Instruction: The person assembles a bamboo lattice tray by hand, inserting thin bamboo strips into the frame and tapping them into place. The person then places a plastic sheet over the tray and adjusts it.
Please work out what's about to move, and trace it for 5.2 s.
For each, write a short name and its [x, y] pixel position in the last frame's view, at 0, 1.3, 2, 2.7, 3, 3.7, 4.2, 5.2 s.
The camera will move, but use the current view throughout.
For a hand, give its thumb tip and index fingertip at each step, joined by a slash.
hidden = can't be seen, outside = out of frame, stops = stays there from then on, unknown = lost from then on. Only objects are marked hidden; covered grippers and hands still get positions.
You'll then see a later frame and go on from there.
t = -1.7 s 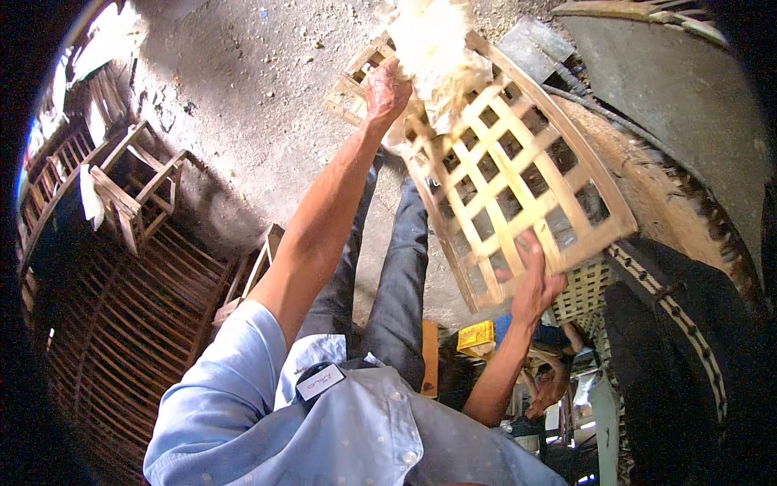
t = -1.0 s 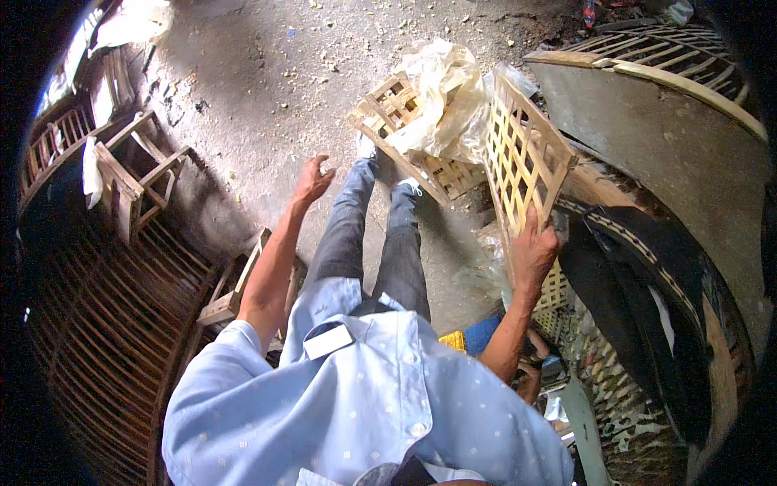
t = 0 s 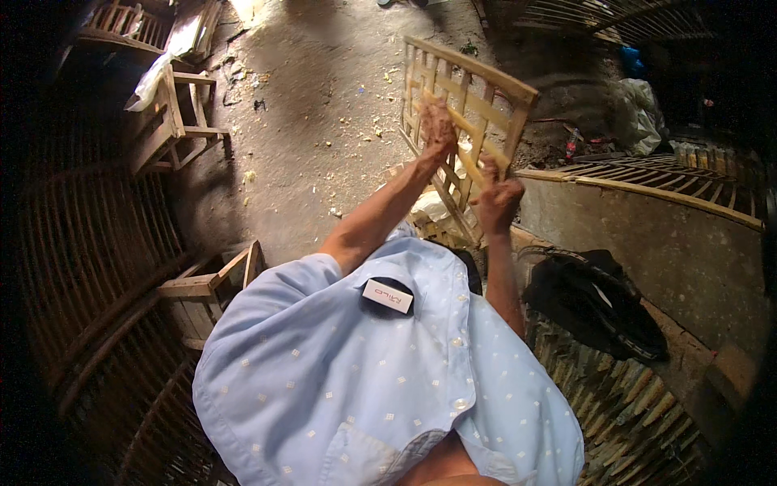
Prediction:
woven bamboo lattice tray: [464, 128] [494, 145] [441, 150] [457, 122] [428, 141] [350, 161] [367, 178] [418, 186]
translucent plastic sheet: [432, 204] [432, 204] [432, 204] [432, 204] [432, 204] [432, 204] [463, 231] [477, 250]
left hand: [424, 101]/[417, 93] [330, 76]/[336, 74] [368, 90]/[406, 95] [383, 81]/[395, 93] [373, 109]/[365, 97] [298, 146]/[301, 144] [324, 172]/[328, 172] [454, 232]/[450, 235]
right hand: [496, 167]/[495, 161] [522, 178]/[523, 173] [471, 201]/[470, 182] [461, 191]/[472, 179] [460, 201]/[460, 193] [436, 205]/[447, 211] [492, 261]/[490, 260] [526, 263]/[514, 253]

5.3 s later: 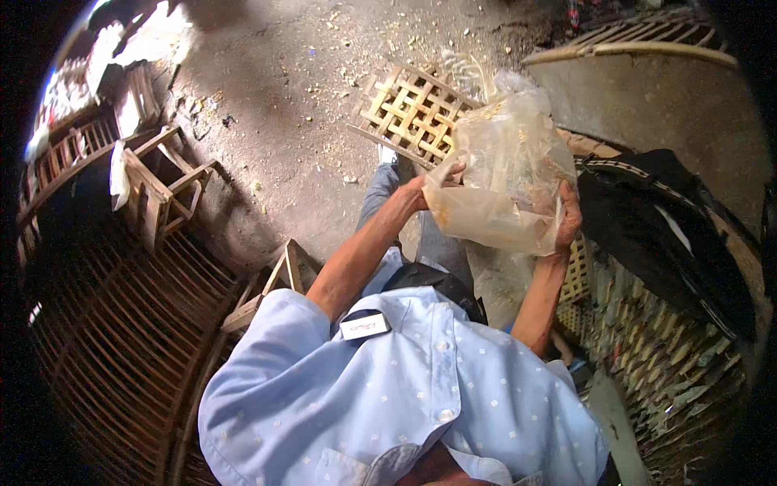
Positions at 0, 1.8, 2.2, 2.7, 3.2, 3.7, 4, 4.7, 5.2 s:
translucent plastic sheet: [506, 173] [403, 59] [351, 76] [318, 71] [321, 52] [383, 41] [416, 50] [427, 88] [404, 87]
left hand: [462, 165]/[469, 169] [339, 110]/[346, 92] [274, 96]/[280, 87] [247, 88]/[250, 83] [254, 95]/[258, 86] [272, 81]/[281, 77] [306, 78]/[313, 73] [286, 82]/[290, 82] [258, 85]/[268, 79]
right hand: [562, 184]/[548, 171] [395, 37]/[387, 39] [289, 87]/[294, 84] [282, 41]/[295, 44] [290, 9]/[297, 20] [317, 70]/[324, 69] [364, 82]/[367, 77] [429, 94]/[438, 86] [443, 76]/[437, 81]

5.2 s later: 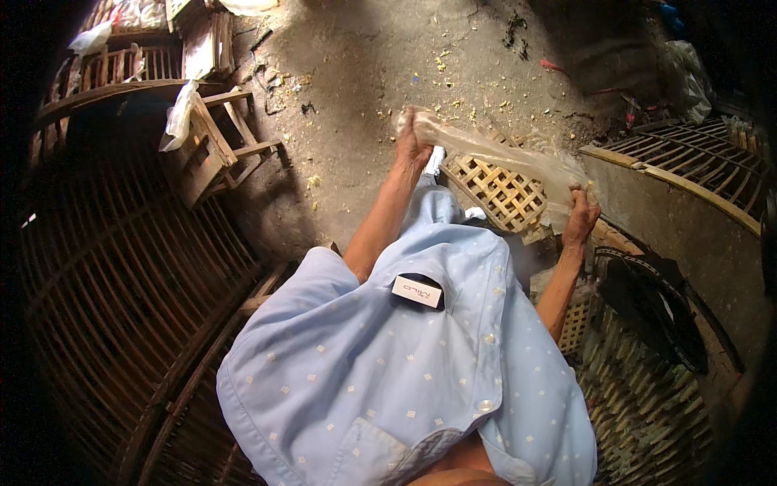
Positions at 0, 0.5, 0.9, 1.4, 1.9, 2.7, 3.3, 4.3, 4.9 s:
translucent plastic sheet: [500, 154] [544, 147] [472, 133] [502, 147] [510, 144] [506, 139] [496, 135] [512, 154] [539, 141]
left hand: [413, 113]/[420, 111] [475, 131]/[481, 117] [491, 154]/[493, 152] [493, 150]/[494, 148] [470, 131]/[474, 124] [428, 111]/[444, 112] [516, 161]/[517, 164] [415, 115]/[445, 125] [511, 153]/[523, 152]
right hand: [576, 189]/[570, 189] [578, 171]/[552, 154] [511, 154]/[508, 151] [521, 157]/[525, 155] [546, 155]/[540, 154] [555, 158]/[549, 156] [543, 147]/[531, 144] [571, 168]/[562, 164] [548, 158]/[540, 160]

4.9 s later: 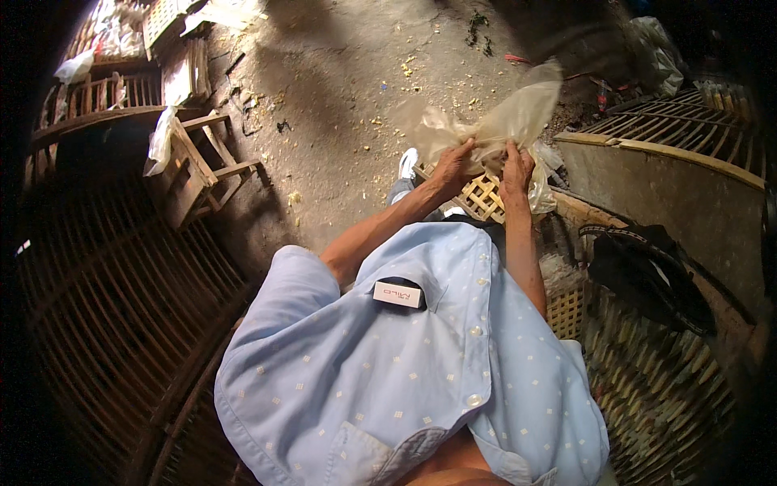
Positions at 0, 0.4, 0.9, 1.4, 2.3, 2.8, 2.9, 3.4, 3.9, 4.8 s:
translucent plastic sheet: [498, 124] [503, 147] [494, 152] [497, 154] [524, 152] [548, 168] [553, 172] [571, 177] [613, 119] [526, 89]
left hand: [470, 139]/[484, 137] [450, 130]/[459, 132] [420, 125]/[428, 122] [375, 124]/[386, 120] [441, 163]/[451, 149] [449, 128]/[462, 137] [460, 138]/[467, 146] [539, 134]/[537, 84] [604, 2]/outside [433, 87]/[429, 87]
right hand: [510, 139]/[503, 142] [529, 149]/[523, 164] [566, 157]/[559, 177] [590, 157]/[576, 160] [631, 169]/[619, 158] [628, 190]/[625, 184] [625, 187]/[624, 181] [611, 162]/[603, 159] [685, 156]/[688, 146] [540, 161]/[540, 155]

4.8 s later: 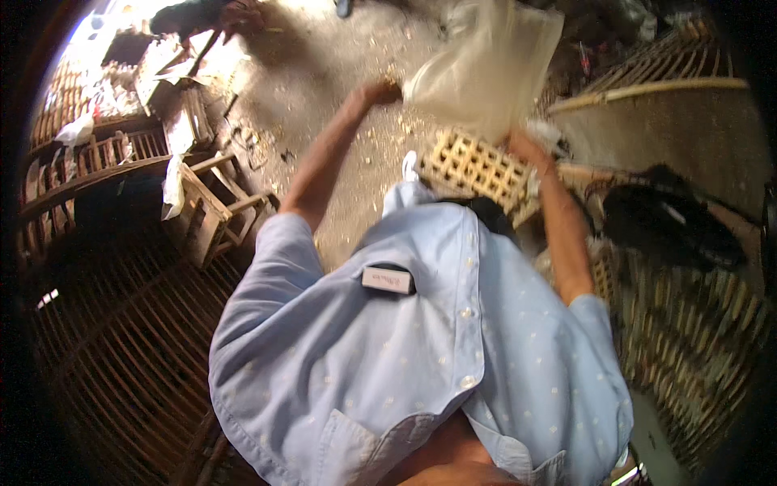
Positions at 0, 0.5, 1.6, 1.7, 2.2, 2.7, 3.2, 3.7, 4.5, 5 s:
translucent plastic sheet: [486, 70] [477, 57] [435, 80] [475, 37] [445, 114] [441, 153] [442, 100] [494, 29] [485, 51] [521, 34]
left hand: [402, 93]/[399, 94] outside [384, 30]/[385, 32] outside [374, 63]/[374, 62] [377, 111]/[377, 108] [457, 43]/[455, 23] outside [474, 55]/[474, 37] outside
right hand: [522, 135]/[521, 129] [575, 39]/[573, 37] [531, 26]/[526, 18] [577, 11]/[576, 0] [502, 74]/[495, 68] [497, 158]/[500, 158] [464, 61]/[459, 53] outside [522, 52]/[526, 48] [598, 31]/[598, 34]

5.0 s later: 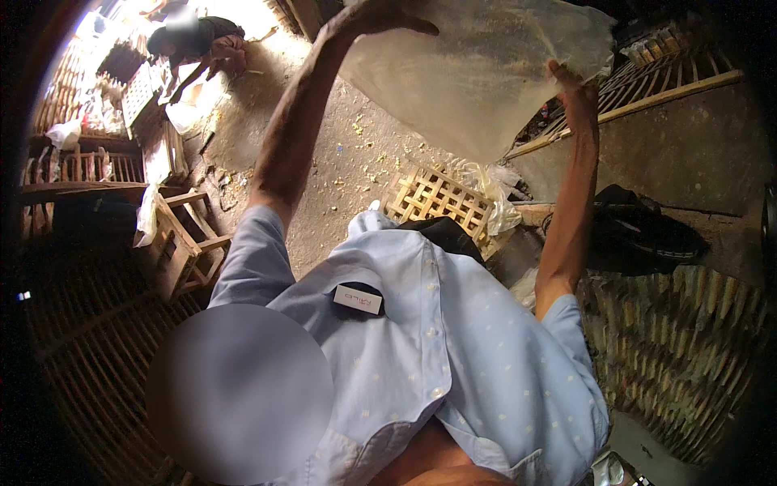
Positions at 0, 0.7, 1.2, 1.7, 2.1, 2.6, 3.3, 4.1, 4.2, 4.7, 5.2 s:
translucent plastic sheet: [480, 73] [428, 81] [399, 69] [415, 107] [398, 169] [531, 237] [527, 338] [553, 333] [550, 330] [549, 314] [542, 310]
left hand: [425, 25]/[425, 8] [404, 8]/outside [338, 8]/outside [359, 32]/[364, 29] [344, 162]/[343, 166] [506, 158]/[517, 150] [551, 282]/[547, 280] [563, 274]/[561, 276] [563, 271]/[560, 272] [547, 265]/[545, 260] [544, 255]/[542, 245]
right hand: [553, 65]/[554, 68] [489, 32]/outside [436, 25]/[434, 27] [488, 102]/[488, 98] [420, 235]/[422, 229] [559, 295]/[577, 290] [544, 369]/[546, 364] [573, 361]/[571, 354] [576, 352]/[574, 345] [563, 345]/[562, 341] [549, 345]/[553, 346]

